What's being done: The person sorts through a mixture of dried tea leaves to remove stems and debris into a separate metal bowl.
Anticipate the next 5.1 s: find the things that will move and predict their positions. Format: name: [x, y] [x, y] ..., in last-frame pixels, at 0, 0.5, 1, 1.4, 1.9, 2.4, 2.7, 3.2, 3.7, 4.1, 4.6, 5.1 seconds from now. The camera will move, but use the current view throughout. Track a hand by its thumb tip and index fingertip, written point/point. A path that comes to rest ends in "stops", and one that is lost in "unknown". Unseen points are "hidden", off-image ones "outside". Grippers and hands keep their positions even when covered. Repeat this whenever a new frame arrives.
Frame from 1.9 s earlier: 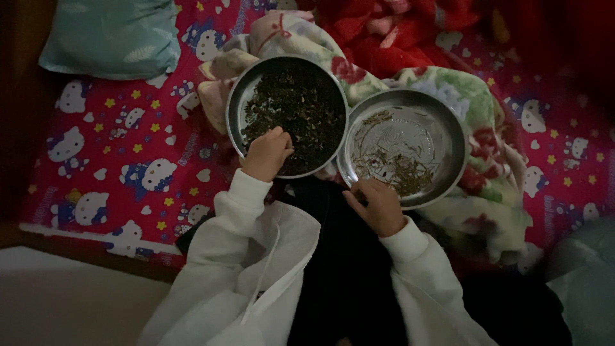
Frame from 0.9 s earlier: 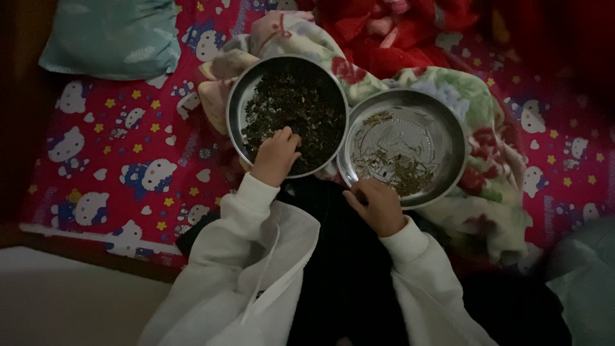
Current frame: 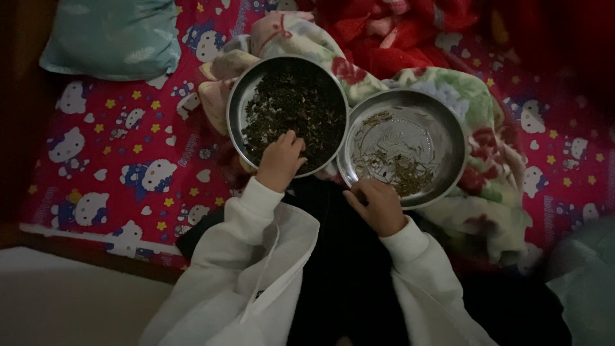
left hand: [305, 160]/[298, 150] [303, 158]/[300, 149] [307, 154]/[300, 138] [308, 159]/[302, 148] [308, 159]/[298, 151] [277, 139]/[266, 118] [277, 138]/[271, 123] [278, 140]/[276, 133] [276, 124]/[271, 111] [278, 123]/[274, 119] [283, 120]/[274, 119] [280, 86]/[282, 75]

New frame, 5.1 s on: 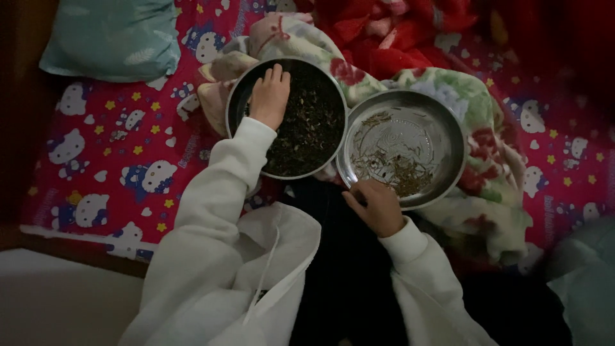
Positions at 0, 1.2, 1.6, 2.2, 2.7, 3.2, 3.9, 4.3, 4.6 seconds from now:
left hand: [280, 87]/[283, 76] [288, 114]/[286, 108] [298, 123]/[291, 113] [308, 136]/[308, 112] [305, 136]/[307, 118] [305, 136]/[306, 120] stops

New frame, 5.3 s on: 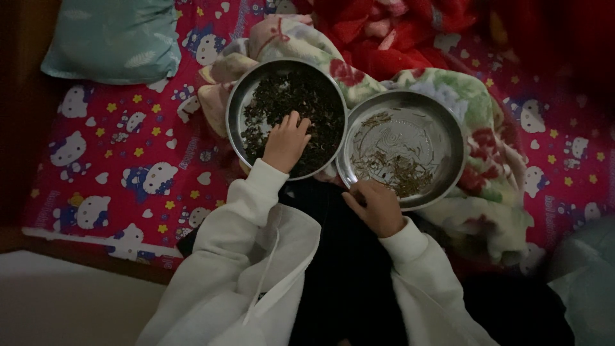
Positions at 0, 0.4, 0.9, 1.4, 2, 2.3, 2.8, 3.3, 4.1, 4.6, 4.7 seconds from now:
left hand: [308, 137]/[304, 123] [309, 136]/[306, 123] [311, 137]/[307, 126] [310, 137]/[305, 127] [305, 134]/[304, 117] [280, 121]/[283, 107] [276, 118]/[278, 108] [283, 115]/[274, 95] [285, 121]/[281, 108] [280, 117]/[284, 110] [280, 118]/[284, 109]

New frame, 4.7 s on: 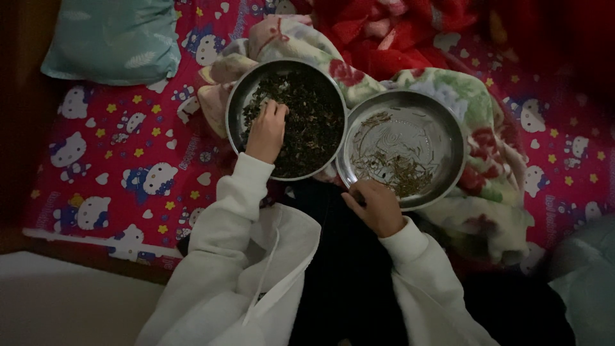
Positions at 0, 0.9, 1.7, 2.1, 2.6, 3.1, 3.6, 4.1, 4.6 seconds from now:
left hand: [280, 118]/[284, 110] [285, 122]/[283, 114] [285, 120]/[283, 116] [290, 122]/[283, 117] [293, 121]/[283, 121] [294, 124]/[284, 121] [296, 125]/[287, 122] [296, 125]/[286, 122] [296, 125]/[286, 115]

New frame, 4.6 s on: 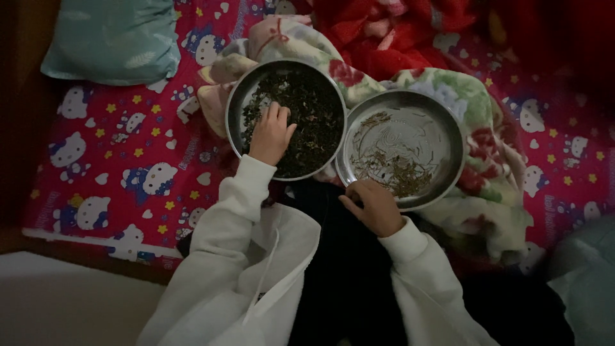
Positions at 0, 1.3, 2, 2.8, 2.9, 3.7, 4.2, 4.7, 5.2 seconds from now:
left hand: [296, 125]/[286, 116] [304, 106]/[305, 95] [299, 102]/[303, 97] [311, 113]/[305, 107] [315, 120]/[308, 110] [304, 118]/[298, 108] [276, 139]/[268, 139] [198, 160]/[184, 155] [224, 215]/[221, 200]

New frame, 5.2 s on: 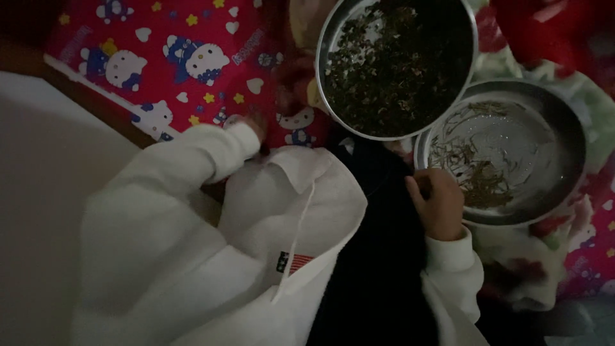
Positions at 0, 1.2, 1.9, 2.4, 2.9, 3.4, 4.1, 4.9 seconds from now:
left hand: [257, 150]/[258, 133] [243, 105]/[228, 67] [255, 83]/[233, 74] [242, 94]/[232, 66] [242, 86]/[232, 61] [244, 86]/[236, 67] [248, 89]/[235, 64] [248, 84]/[238, 62]

